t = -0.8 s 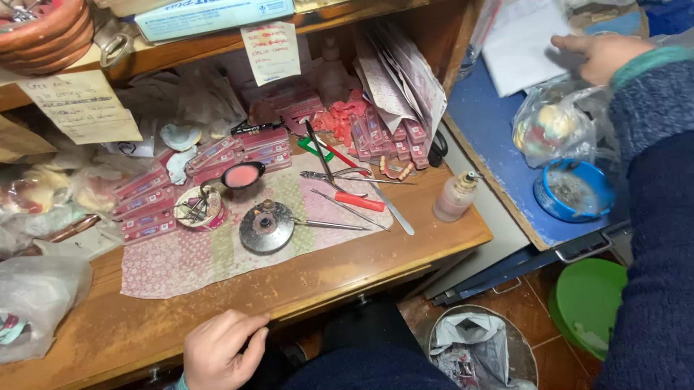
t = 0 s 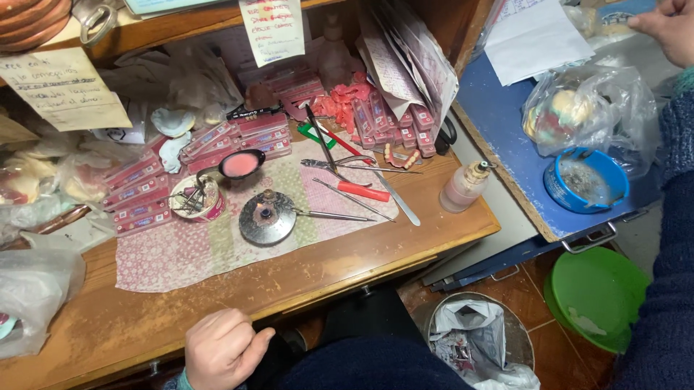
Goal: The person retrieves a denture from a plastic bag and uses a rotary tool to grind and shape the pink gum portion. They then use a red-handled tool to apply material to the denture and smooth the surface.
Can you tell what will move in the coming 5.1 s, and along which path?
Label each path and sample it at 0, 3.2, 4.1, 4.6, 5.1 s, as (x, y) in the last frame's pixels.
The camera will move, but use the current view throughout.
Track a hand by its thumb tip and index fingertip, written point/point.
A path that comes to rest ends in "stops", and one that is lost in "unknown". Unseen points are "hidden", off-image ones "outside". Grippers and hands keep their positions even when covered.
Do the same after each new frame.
clear plastic bag with paper note: hidden outside outside (144, 354) (166, 328)
left hand: (272, 328)/(244, 343) outside outside (54, 371)/(29, 338) outside/(72, 382)
right hand: (643, 25)/(653, 36) (336, 260)/(327, 255) (303, 340)/(280, 337) (299, 351)/(268, 363) (201, 328)/(181, 308)

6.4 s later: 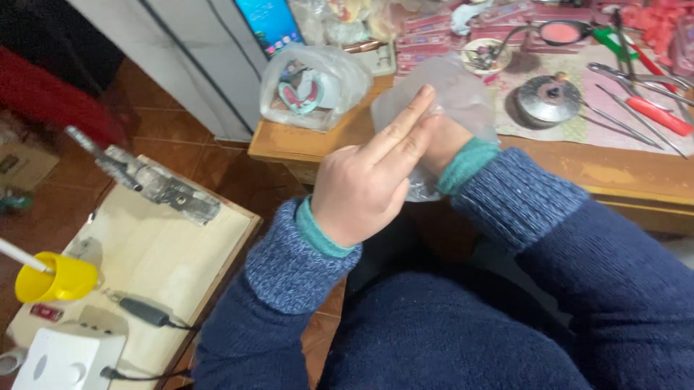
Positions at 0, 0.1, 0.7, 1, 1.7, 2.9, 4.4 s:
clear plastic bag with paper note: (436, 117) (424, 117) (416, 118) (419, 139) (413, 152) (378, 134) (367, 144)
left hand: (392, 164)/(435, 110) (389, 159)/(424, 112) (411, 179)/(440, 159) (397, 239)/(412, 192) (348, 165)/(345, 176) (365, 106)/(346, 96) (344, 131)/(341, 134)
right hand: (394, 144)/(396, 148) (391, 153)/(392, 155) (407, 156)/(393, 144) (492, 190)/(489, 196) (448, 230)/(442, 218) (365, 107)/(365, 101) (365, 145)/(348, 121)

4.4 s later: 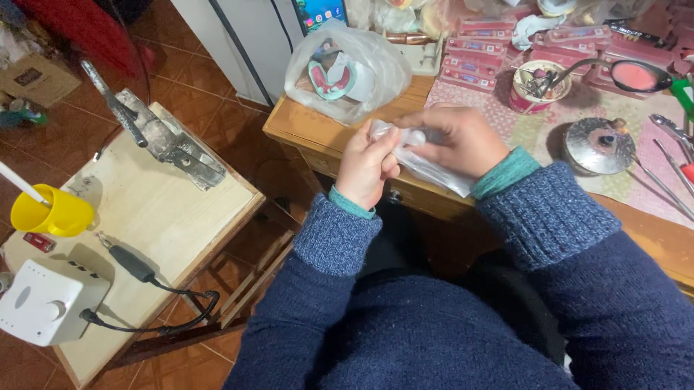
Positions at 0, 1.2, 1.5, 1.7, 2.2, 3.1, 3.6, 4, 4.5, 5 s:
clear plastic bag with paper note: (421, 155) (389, 177) (307, 259) (270, 280) (152, 178) (161, 178) stops
pink denture: (331, 81) (331, 81) (331, 81) (331, 81) (331, 81) (356, 82) (340, 78) (425, 127) (451, 126) (382, 96)
mint green dental model: (331, 90) (331, 90) (331, 90) (331, 90) (331, 90) (357, 89) (345, 85) (428, 143) (455, 145) (450, 145)
left hand: (394, 129)/(389, 130) (403, 193)/(418, 200) (370, 266)/(380, 226) (307, 269)/(306, 235) (138, 183)/(140, 179) (343, 103)/(343, 86) (342, 98)/(332, 88) (422, 167)/(412, 125) (433, 163)/(443, 138) (377, 132)/(373, 113)
right hand: (414, 150)/(402, 121) (418, 209)/(380, 142) (348, 271)/(298, 228) (305, 322)/(251, 259) (329, 281)/(292, 233) (442, 222)/(451, 213) (369, 157)/(365, 106) (444, 140)/(433, 102) (463, 157)/(460, 108) (461, 158)/(476, 105)

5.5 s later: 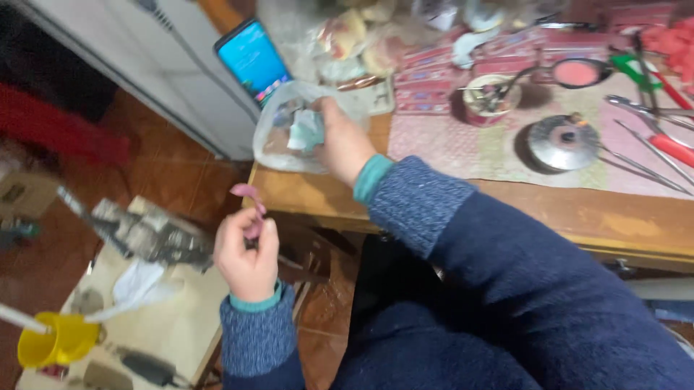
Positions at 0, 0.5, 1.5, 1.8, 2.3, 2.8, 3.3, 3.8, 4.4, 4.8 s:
pink denture: (250, 208) (382, 178) (409, 173) (418, 172) stops
mint green dental model: (308, 130) (346, 117) stops
gray rotary handpiece: (145, 366) (145, 366) (145, 366) (145, 366) (179, 361) (219, 356) (268, 349) outside (253, 364) (306, 349)
small pink-tipped grinding bur: hidden hidden hidden hidden hidden hidden (210, 363) outside (264, 336) (262, 355)
left hand: (267, 222)/(259, 213) (374, 195)/(377, 180) (506, 71)/(501, 63) (410, 218)/(406, 200) (212, 249)/(211, 240) unknown
right hand: (320, 143)/(318, 107) (430, 185)/(421, 165) (548, 211)/(543, 200) (516, 210)/(512, 204) (421, 318)/(405, 311) (322, 356)/(307, 317) (310, 359)/(310, 338) outside/(303, 381) (307, 364)/(275, 353) (346, 369)/(332, 349)

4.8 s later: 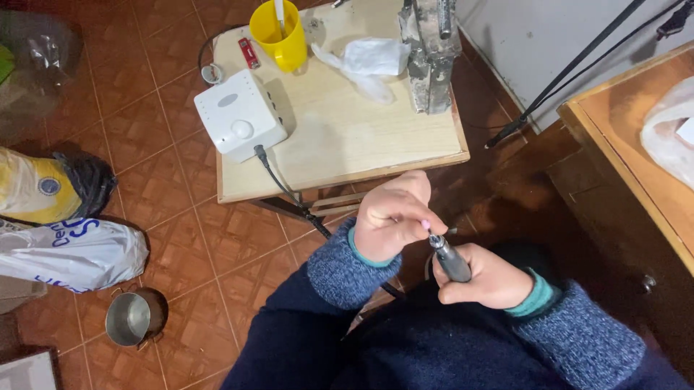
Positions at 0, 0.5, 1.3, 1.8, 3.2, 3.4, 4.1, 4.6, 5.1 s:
pink denture: outside outside outside outside outside outside (649, 240) (447, 231) (390, 226)
gray rotary handpiece: (450, 260) (452, 223) (465, 232) (468, 233) (592, 269) (619, 305) outside (512, 266) (426, 235)
small pink-tipped grinding bur: (427, 227) (398, 169) (371, 117) stops
large pink cone grinding bur: hidden hidden (432, 169) (440, 171) (608, 232) (638, 277) outside (550, 236) (467, 201)
left hand: (433, 246)/(437, 235) (405, 119)/(387, 120) (434, 173)/(439, 161) (445, 178)/(449, 162) (288, 90)/(269, 71) (441, 127)/(432, 94) (648, 259)/(653, 244) (445, 264)/(459, 233) (399, 258)/(391, 191)
right hand: (441, 301)/(443, 275) (440, 253)/(445, 257) (451, 250)/(446, 217) (452, 253)/(446, 220) (547, 258)/(542, 262) (584, 282)/(557, 289) (664, 322)/(622, 309) (468, 266)/(468, 249) (421, 242)/(414, 223)

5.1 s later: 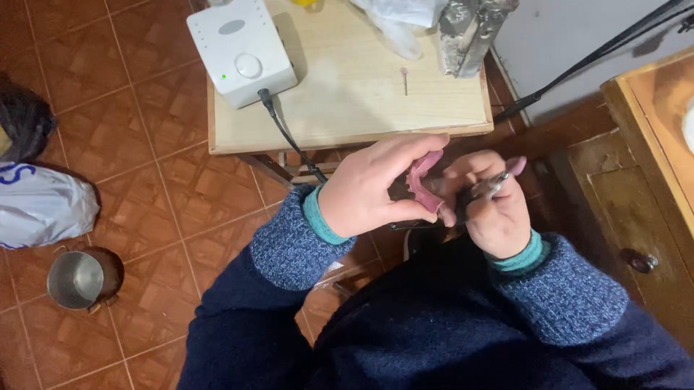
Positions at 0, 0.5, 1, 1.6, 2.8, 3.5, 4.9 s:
pink denture: (421, 184) (431, 180) (437, 184) (443, 184) (444, 187) (447, 197) (449, 203)
gray rotary handpiece: (480, 192) (425, 190) hidden hidden (427, 194) (430, 196) (483, 176)
large pink cone grinding bur: (516, 166) (442, 189) (445, 189) (447, 189) (461, 184) (482, 175) (490, 173)
left hand: (431, 218)/(441, 139) (436, 225)/(457, 141) (438, 233)/(467, 144) (447, 232)/(469, 142) (453, 226)/(470, 136) (453, 236)/(481, 145) (451, 242)/(486, 155)
right hand: (454, 204)/(447, 184) (429, 190)/(432, 208) (433, 187)/(440, 211) (432, 193)/(442, 207) (442, 188)/(444, 191) (451, 187)/(456, 171) (451, 201)/(469, 175)

